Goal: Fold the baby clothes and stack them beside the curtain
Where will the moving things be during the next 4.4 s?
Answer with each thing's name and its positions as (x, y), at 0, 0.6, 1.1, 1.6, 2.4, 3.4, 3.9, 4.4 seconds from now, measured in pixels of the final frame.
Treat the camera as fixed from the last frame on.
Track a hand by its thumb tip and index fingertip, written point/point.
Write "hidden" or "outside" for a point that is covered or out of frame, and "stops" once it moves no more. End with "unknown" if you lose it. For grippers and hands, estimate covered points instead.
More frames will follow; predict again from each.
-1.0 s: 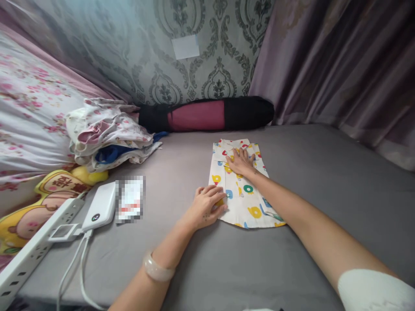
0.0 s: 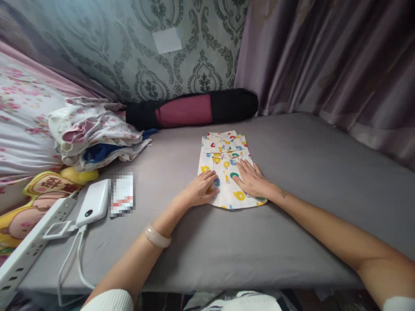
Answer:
white baby garment with colorful letters: (228, 170) (229, 170) (229, 169) (228, 169) (226, 160) stops
left hand: (218, 192)/(221, 178) (224, 205)/(226, 187) (218, 207)/(219, 196) (200, 201)/(216, 196) (201, 179)/(200, 184) (225, 180)/(225, 167) (228, 181)/(225, 169) (223, 180)/(219, 166)
right hand: (234, 177)/(236, 163) (228, 200)/(226, 184) (249, 209)/(234, 206) (267, 205)/(245, 191) (257, 178)/(257, 183) (233, 186)/(226, 173) (232, 187)/(223, 175) (236, 182)/(228, 171)

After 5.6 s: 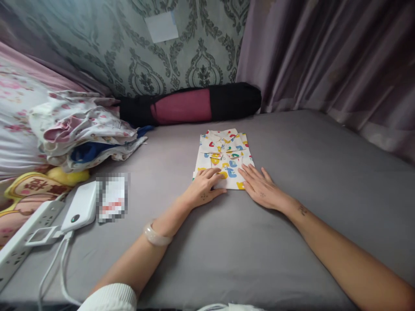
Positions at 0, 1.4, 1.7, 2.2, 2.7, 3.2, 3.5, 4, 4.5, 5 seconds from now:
white baby garment with colorful letters: (224, 161) (225, 158) (227, 172) (228, 180) (228, 168) (228, 164) stops
left hand: (225, 189)/(225, 176) (196, 182)/(209, 174) (192, 202)/(209, 191) (197, 198)/(201, 195) (199, 163)/(199, 168) (201, 152)/(202, 154) (202, 153)/(202, 154) (201, 153)/(199, 153) (218, 153)/(215, 147) (222, 158)/(219, 150)
right hand: (245, 182)/(237, 169) (262, 180)/(243, 173) (271, 196)/(249, 190) (266, 197)/(254, 196) (253, 163)/(253, 167) (248, 151)/(248, 153) (248, 150)/(248, 152) (249, 151)/(251, 150) (229, 153)/(227, 147) (225, 159)/(223, 150)

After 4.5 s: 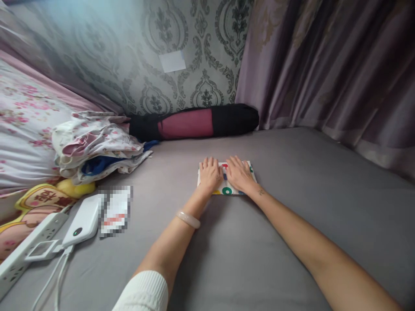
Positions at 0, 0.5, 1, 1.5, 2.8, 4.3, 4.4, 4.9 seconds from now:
left hand: (220, 167)/(216, 161) (223, 172)/(220, 164) (216, 171)/(209, 164) (223, 174)/(216, 166) (218, 171)/(210, 164) (213, 170)/(216, 171) (207, 166)/(211, 168) (193, 162)/(198, 164)
right hand: (230, 168)/(228, 162) (226, 173)/(224, 165) (234, 171)/(241, 164) (230, 175)/(232, 164) (237, 170)/(239, 162) (225, 174)/(225, 165) (222, 172)/(224, 164) (217, 174)/(220, 166)

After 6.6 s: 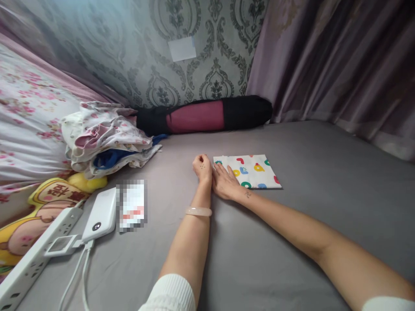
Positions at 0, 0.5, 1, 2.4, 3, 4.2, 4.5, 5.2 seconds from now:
white baby garment with colorful letters: (245, 171) (246, 171) (245, 172) (243, 173) (243, 173) (245, 169) (246, 149) (246, 167)
left hand: (204, 156)/(207, 156) (213, 157)/(217, 156) (226, 168)/(230, 161) (236, 169)/(235, 165) (235, 167)/(231, 163) (227, 154)/(225, 151) unknown
right hand: (212, 176)/(211, 167) (223, 170)/(222, 159) (232, 170)/(231, 161) (251, 167)/(252, 157) (256, 165)/(259, 159) (260, 155)/(257, 152) (271, 138)/(260, 136) (272, 178)/(261, 177)

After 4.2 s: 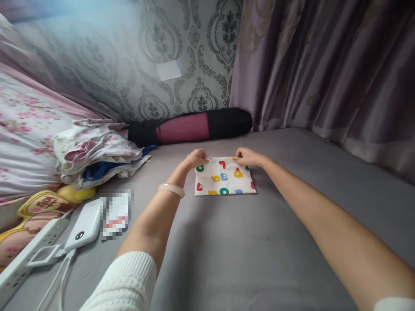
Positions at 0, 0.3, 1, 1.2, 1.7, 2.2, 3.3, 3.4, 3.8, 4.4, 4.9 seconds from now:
white baby garment with colorful letters: (224, 175) (223, 156) (222, 173) (222, 176) stops
right hand: (238, 162)/(236, 158) (243, 146)/(235, 145) (245, 183)/(237, 182) (248, 189)/(238, 188) (228, 169)/(224, 160) (223, 173)/(220, 165) (233, 167)/(236, 159) (232, 168)/(235, 160) (232, 169)/(235, 161) (227, 171)/(229, 163) (221, 173)/(222, 165)

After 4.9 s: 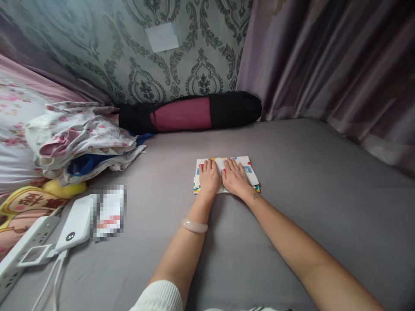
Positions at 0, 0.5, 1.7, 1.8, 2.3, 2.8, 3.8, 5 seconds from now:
left hand: (220, 171)/(214, 161) (199, 158)/(202, 157) (188, 160)/(188, 160) (187, 160)/(188, 160) (186, 161)/(185, 160) (184, 163)/(182, 161) unknown
right hand: (223, 171)/(225, 161) (218, 169)/(220, 159) (207, 170)/(210, 161) (205, 170)/(208, 160) (200, 171)/(202, 162) (194, 174)/(196, 164) (213, 169)/(216, 158) (221, 168)/(225, 159)

